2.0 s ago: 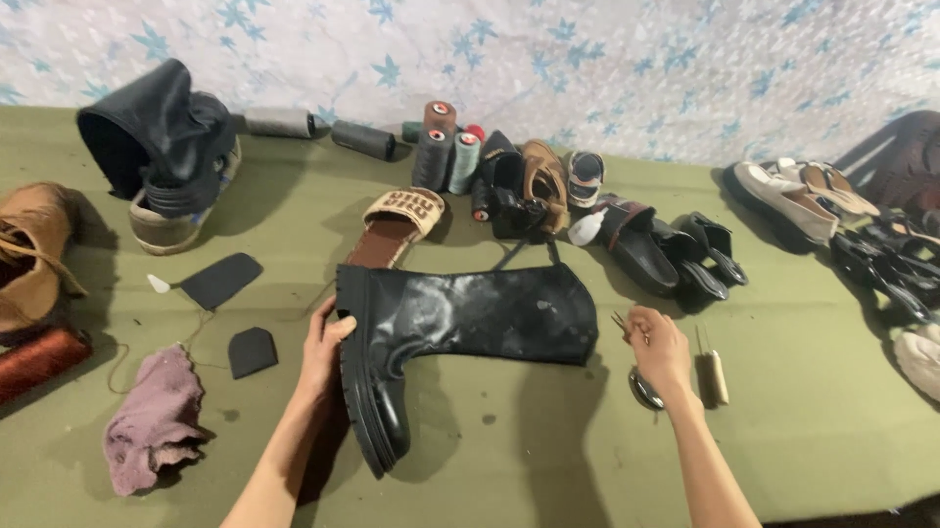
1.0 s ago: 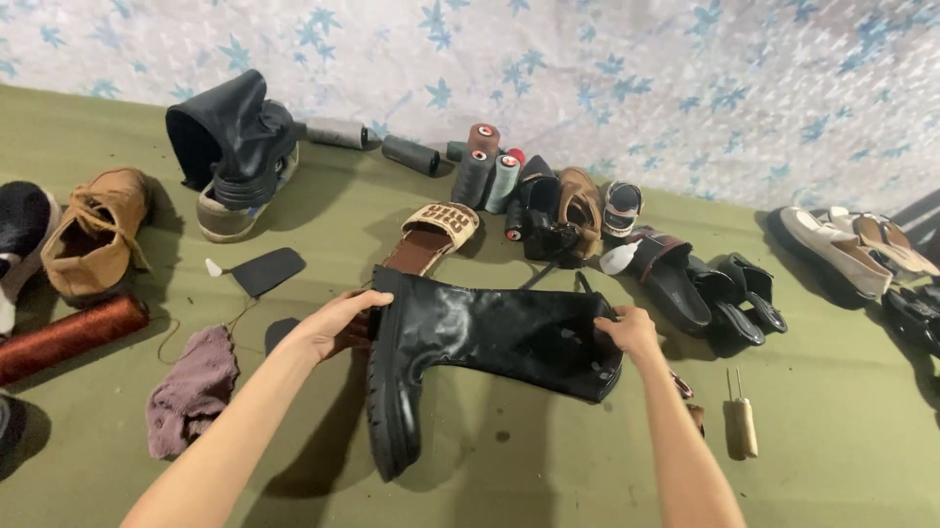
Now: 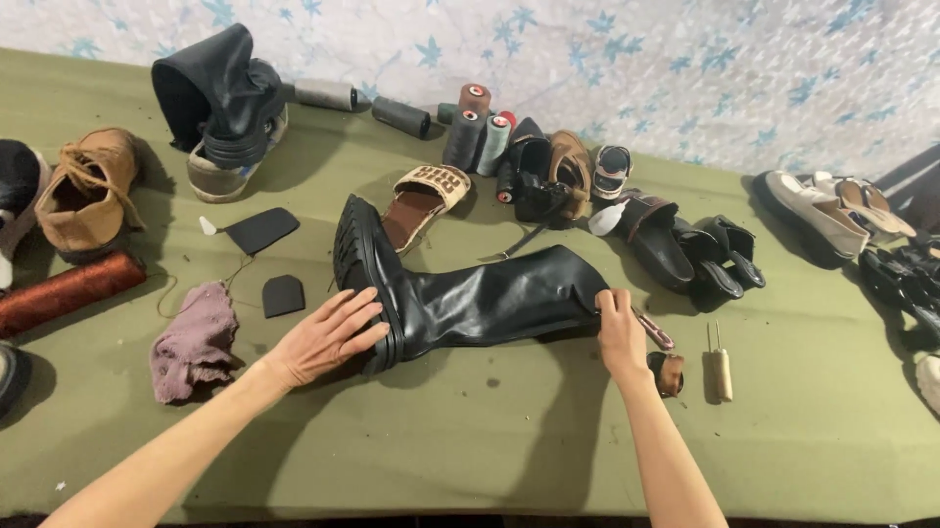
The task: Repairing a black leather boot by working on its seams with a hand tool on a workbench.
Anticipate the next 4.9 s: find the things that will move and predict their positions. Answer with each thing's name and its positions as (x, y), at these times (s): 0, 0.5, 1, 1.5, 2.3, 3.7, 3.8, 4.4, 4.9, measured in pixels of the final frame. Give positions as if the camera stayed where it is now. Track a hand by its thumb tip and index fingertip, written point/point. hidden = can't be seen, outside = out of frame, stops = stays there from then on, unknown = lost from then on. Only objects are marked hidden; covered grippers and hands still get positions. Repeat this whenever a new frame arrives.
tall black leather boot: (448, 305) (449, 303) (443, 297) (445, 297) (450, 298) (451, 295) (450, 291) (458, 286) (441, 294)
small brown polishing brush: (671, 374) (671, 374) (678, 375) (488, 299) (373, 248) (405, 309) (407, 315) (416, 288) (436, 320)
left hand: (365, 331)/(392, 323) (356, 332)/(389, 328) (343, 334)/(395, 332) (402, 293)/(343, 239) (370, 306)/(333, 270) stops
right hand: (610, 333)/(603, 306) (696, 365)/(690, 355) (679, 371)/(682, 376) (485, 306)/(495, 292) (380, 245)/(373, 242) (407, 309)/(401, 310) (414, 316)/(407, 317) (421, 289)/(416, 288) (446, 321)/(438, 323)

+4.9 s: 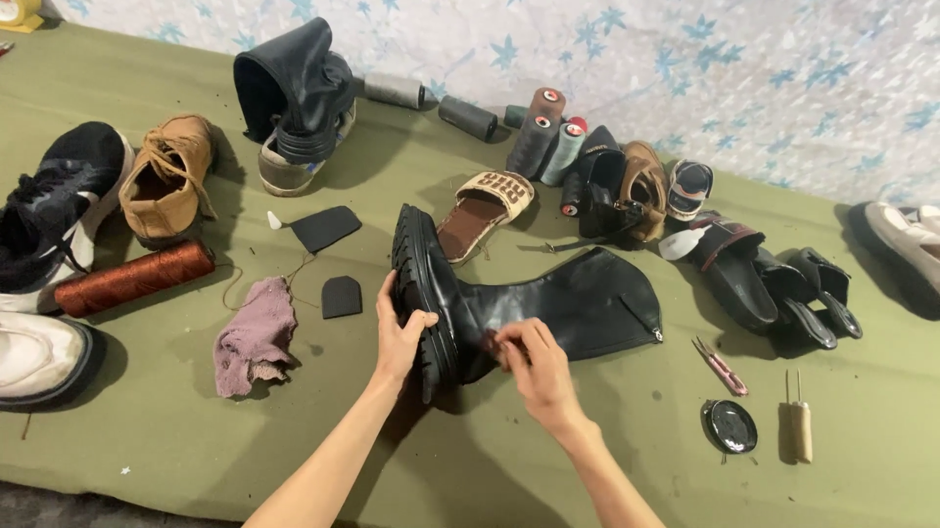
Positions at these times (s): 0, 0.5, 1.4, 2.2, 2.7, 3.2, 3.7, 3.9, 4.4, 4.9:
small brown polishing brush: (498, 342) (537, 337) (637, 317) hidden hidden (579, 270) hidden hidden hidden hidden
right hand: (508, 342)/(499, 344) (541, 338)/(539, 335) (646, 321)/(645, 317) (655, 289)/(649, 283) (630, 275)/(620, 268) (586, 269)/(577, 268) (576, 290)/(572, 285) (525, 298)/(520, 294) (500, 298)/(495, 291) (554, 314)/(547, 310)

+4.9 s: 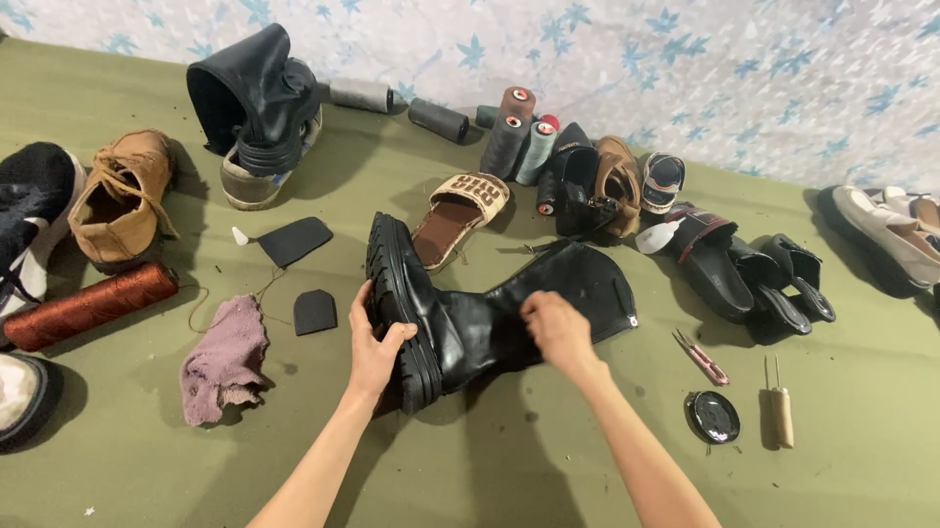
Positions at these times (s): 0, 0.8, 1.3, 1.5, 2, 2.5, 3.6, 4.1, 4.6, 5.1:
small brown polishing brush: hidden hidden hidden (683, 329) (707, 337) stops
left hand: (416, 326)/(370, 281) (414, 323)/(367, 282) (414, 323)/(367, 282) (413, 324)/(366, 283) (410, 327)/(365, 279) (384, 306)/(343, 274) (374, 312)/(344, 266) (369, 311)/(351, 261) (376, 296)/(340, 269) (386, 297)/(343, 277)
right hand: (532, 317)/(525, 314) (563, 330)/(554, 323) (662, 333)/(658, 327) (700, 324)/(693, 315) (639, 337)/(645, 327) (615, 329)/(642, 333) (652, 341)/(647, 337) (640, 337)/(634, 342) (650, 338)/(640, 342) (644, 336)/(641, 336)

